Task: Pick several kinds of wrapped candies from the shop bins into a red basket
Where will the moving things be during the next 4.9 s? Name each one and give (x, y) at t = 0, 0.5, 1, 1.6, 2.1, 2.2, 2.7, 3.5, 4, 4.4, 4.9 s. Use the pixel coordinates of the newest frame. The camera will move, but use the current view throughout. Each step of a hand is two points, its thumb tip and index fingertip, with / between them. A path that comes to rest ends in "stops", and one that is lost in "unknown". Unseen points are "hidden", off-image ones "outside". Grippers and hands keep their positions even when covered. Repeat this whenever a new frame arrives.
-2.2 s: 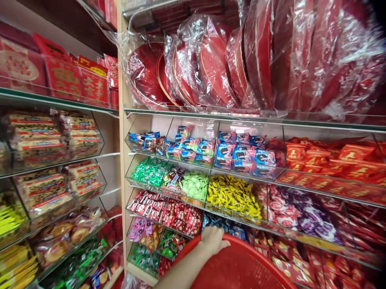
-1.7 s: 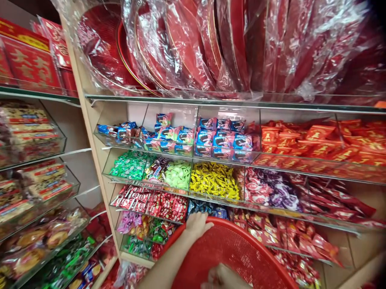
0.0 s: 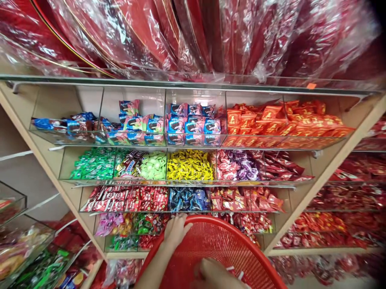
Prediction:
red plastic basket: (211, 255) (207, 252) (208, 250) (207, 249) (207, 249) (207, 249) (208, 252) (207, 249) (207, 248) (207, 246) (205, 240)
handful of yellow wrapped candies: hidden hidden hidden hidden hidden hidden (201, 170) (187, 194) hidden hidden hidden
left hand: (191, 223)/(187, 219) (191, 223)/(188, 216) (191, 222)/(188, 215) (192, 216)/(187, 210) (191, 217)/(187, 211) (191, 217)/(187, 211) (191, 217)/(188, 212) (191, 213)/(187, 210) stops
right hand: (195, 287)/(197, 283) (191, 283)/(190, 281) (192, 276)/(193, 274) (199, 190)/(202, 192) (199, 181)/(201, 173) (204, 181)/(201, 173) (204, 177)/(200, 173) (191, 198)/(188, 195) unknown

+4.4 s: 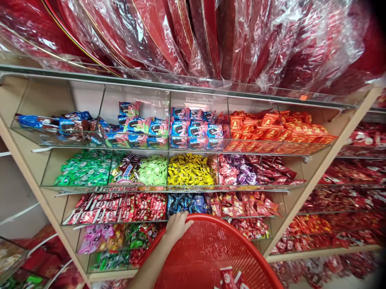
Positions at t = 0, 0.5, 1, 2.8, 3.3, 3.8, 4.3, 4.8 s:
red plastic basket: (210, 257) (207, 250) (207, 251) (207, 251) (206, 246) stops

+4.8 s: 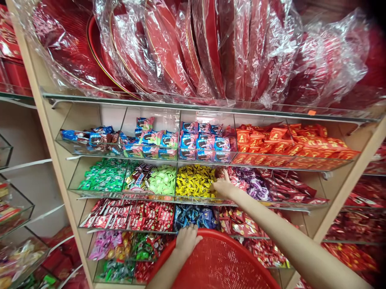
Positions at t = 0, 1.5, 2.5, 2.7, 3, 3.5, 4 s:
right hand: (219, 191)/(215, 192) (214, 195)/(209, 191) (213, 194)/(208, 190) (214, 195)/(207, 192) (214, 194)/(207, 190) (215, 194)/(209, 192) (212, 183)/(208, 183)

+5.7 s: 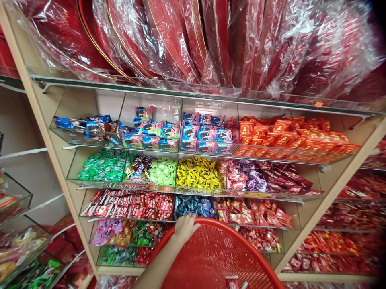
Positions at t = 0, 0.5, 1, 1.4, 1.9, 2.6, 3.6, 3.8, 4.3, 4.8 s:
red plastic basket: (215, 258) (215, 257) (214, 257) (212, 253) (213, 255) (212, 249) (214, 253) (215, 255) (217, 263) (218, 268)

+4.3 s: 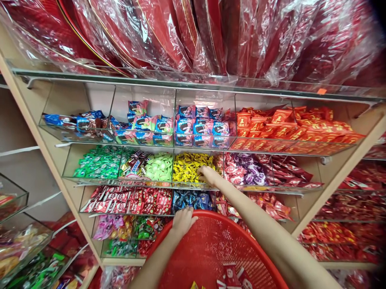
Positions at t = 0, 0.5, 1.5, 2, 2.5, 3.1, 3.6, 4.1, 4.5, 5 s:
red plastic basket: (214, 255) (215, 260) outside outside outside outside outside outside outside (215, 271)
handful of yellow wrapped candies: hidden (203, 169) outside hidden hidden hidden hidden hidden hidden hidden
right hand: (200, 178)/(198, 177) (202, 173)/(200, 171) outside outside outside outside outside outside outside (183, 282)/(179, 249)

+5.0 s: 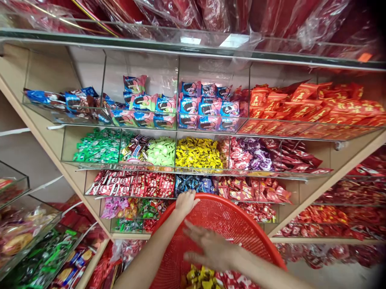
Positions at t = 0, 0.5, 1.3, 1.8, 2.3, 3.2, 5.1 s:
red plastic basket: (216, 247) (214, 236) (213, 231) (214, 233) (214, 234) (218, 256) hidden
handful of yellow wrapped candies: hidden hidden hidden (196, 155) (202, 152) (215, 259) hidden
right hand: (187, 259)/(182, 230) (179, 158)/(187, 153) (185, 167)/(187, 159) (190, 160)/(191, 155) (197, 152)/(200, 148) (210, 270)/(206, 261) (194, 190)/(186, 185)

